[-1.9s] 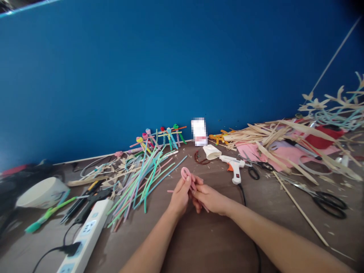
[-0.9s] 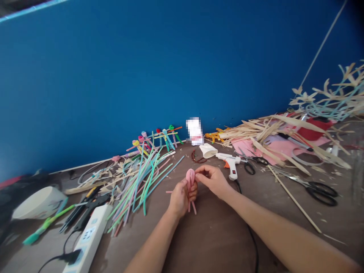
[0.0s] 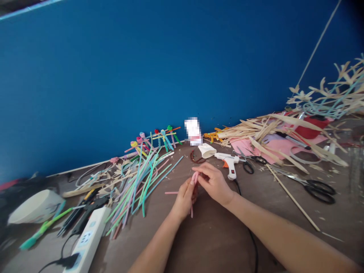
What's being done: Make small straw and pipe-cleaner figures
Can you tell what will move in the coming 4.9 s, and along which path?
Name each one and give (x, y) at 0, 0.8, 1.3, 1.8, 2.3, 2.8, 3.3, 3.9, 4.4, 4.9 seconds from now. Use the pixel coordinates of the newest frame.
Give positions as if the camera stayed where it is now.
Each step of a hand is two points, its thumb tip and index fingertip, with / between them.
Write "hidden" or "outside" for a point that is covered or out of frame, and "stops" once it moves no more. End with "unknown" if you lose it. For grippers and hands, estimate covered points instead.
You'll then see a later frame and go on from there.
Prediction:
looped pink pipe-cleaner figure: (194, 183) (193, 184) (194, 184) (194, 183) (194, 183) (189, 186) (190, 187) (192, 192) (194, 183) (196, 177)
left hand: (195, 180)/(196, 186) (194, 179)/(195, 188) (198, 184)/(199, 187) (197, 185)/(196, 189) (196, 185)/(194, 190) (192, 181)/(191, 186) (192, 182)/(193, 190) (192, 195)/(192, 200) (196, 182)/(198, 183) (196, 184)/(198, 192)
right hand: (200, 175)/(192, 169) (198, 177)/(194, 178) (199, 176)/(194, 176) (199, 176)/(195, 179) (199, 176)/(193, 177) (194, 180)/(189, 173) (193, 181)/(190, 183) (193, 194)/(191, 194) (194, 182)/(193, 183) (196, 179)/(195, 180)

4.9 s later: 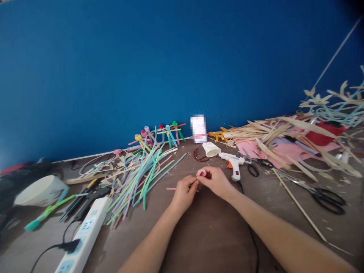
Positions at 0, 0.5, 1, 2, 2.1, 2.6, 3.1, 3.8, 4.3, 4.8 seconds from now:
looped pink pipe-cleaner figure: (200, 175) (196, 175) (196, 176) (205, 186) (208, 189) (210, 199) (203, 189) (205, 187) stops
left hand: (200, 182)/(201, 190) (197, 180)/(198, 186) (199, 180)/(201, 188) (206, 189)/(211, 198) (209, 195)/(215, 205) (213, 203)/(222, 219) (203, 194)/(210, 205) (201, 194)/(209, 199) (198, 194)/(205, 198) (204, 197)/(207, 205)
right hand: (199, 177)/(198, 178) (197, 179)/(194, 171) (198, 176)/(200, 179) (209, 181)/(209, 187) (211, 186)/(212, 194) (214, 191)/(214, 201) (210, 187)/(206, 191) (212, 187)/(211, 190) (206, 190)/(202, 193) (206, 191)/(206, 202)

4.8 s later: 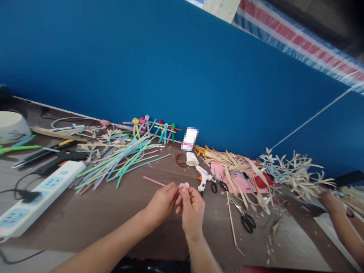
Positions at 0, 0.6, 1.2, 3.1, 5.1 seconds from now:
looped pink pipe-cleaner figure: (183, 187) (182, 195) (178, 186) (179, 193) (159, 186)
left hand: (178, 193)/(177, 200) (171, 194)/(174, 198) (179, 188)/(179, 195) (176, 197)/(181, 197) (162, 185)/(163, 187)
right hand: (184, 189)/(180, 197) (184, 189)/(186, 198) (194, 179)/(189, 179) (182, 193)/(179, 194) (259, 210)/(263, 211)

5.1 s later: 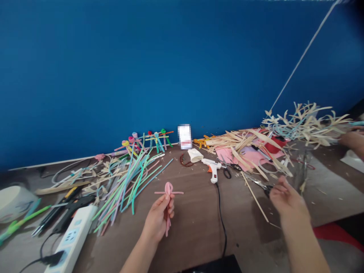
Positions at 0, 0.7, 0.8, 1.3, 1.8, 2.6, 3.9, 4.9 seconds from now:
looped pink pipe-cleaner figure: (168, 198) (155, 198) (157, 197) (154, 198) (153, 197) (151, 210) (157, 208) (162, 207)
small black-handled scissors: (228, 168) (228, 168) (228, 168) (228, 168) (228, 168) (229, 168) (236, 181) (191, 207)
thin metal wire: hidden (180, 202) (180, 198) (181, 208) (202, 206) hidden hidden hidden
left hand: (171, 196)/(173, 198) (158, 194)/(161, 194) (159, 194)/(162, 193) (158, 194)/(159, 195) (155, 194)/(157, 194) (151, 205)/(154, 201) (156, 202)/(159, 197) (162, 201)/(166, 199)
right hand: (279, 179)/(283, 179) (195, 222)/(193, 223) (196, 223)/(194, 224) (201, 221)/(204, 227) (209, 207)/(209, 210) (235, 173)/(238, 168) (233, 187)/(230, 190) (190, 207)/(191, 217)

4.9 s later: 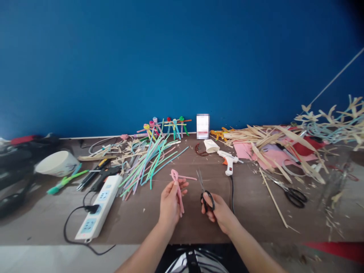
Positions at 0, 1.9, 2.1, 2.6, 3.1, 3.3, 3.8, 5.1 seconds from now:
looped pink pipe-cleaner figure: (177, 187) (163, 180) stops
small black-handled scissors: (205, 193) (209, 192) (207, 193) (206, 194) (205, 193) (205, 193) (204, 192) (253, 178)
left hand: (178, 182)/(181, 181) (172, 188)/(172, 176) (194, 185)/(196, 176) (195, 181)/(199, 182) (195, 182)/(199, 182) (196, 182)/(199, 182) (195, 182)/(198, 182) (198, 176)/(196, 176)
right hand: (203, 192)/(203, 202) (205, 188)/(207, 198) (203, 191)/(206, 200) (202, 192)/(205, 199) (202, 192)/(202, 201) (202, 192)/(202, 201) (200, 190)/(203, 200) (244, 174)/(243, 175)

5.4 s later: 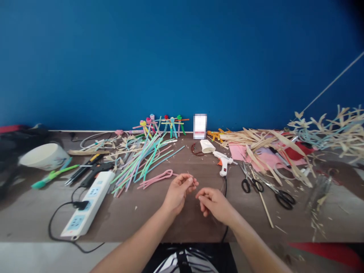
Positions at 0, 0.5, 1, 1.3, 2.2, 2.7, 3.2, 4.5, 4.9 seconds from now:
looped pink pipe-cleaner figure: (157, 178) (164, 176) (183, 175) (188, 174) (190, 167) stops
left hand: (191, 178)/(190, 175) (165, 178)/(166, 176) (185, 172)/(187, 171) (190, 170)/(192, 171) (192, 171)/(193, 174) (190, 171)/(192, 171) (192, 173)/(195, 172) (192, 163)/(195, 166) (192, 164)/(194, 169)
right hand: (199, 196)/(197, 198) (245, 188)/(244, 184) (216, 176)/(213, 173) (191, 166)/(187, 162) (192, 167)/(191, 157) (195, 168)/(190, 159) (195, 166)/(189, 163) stops

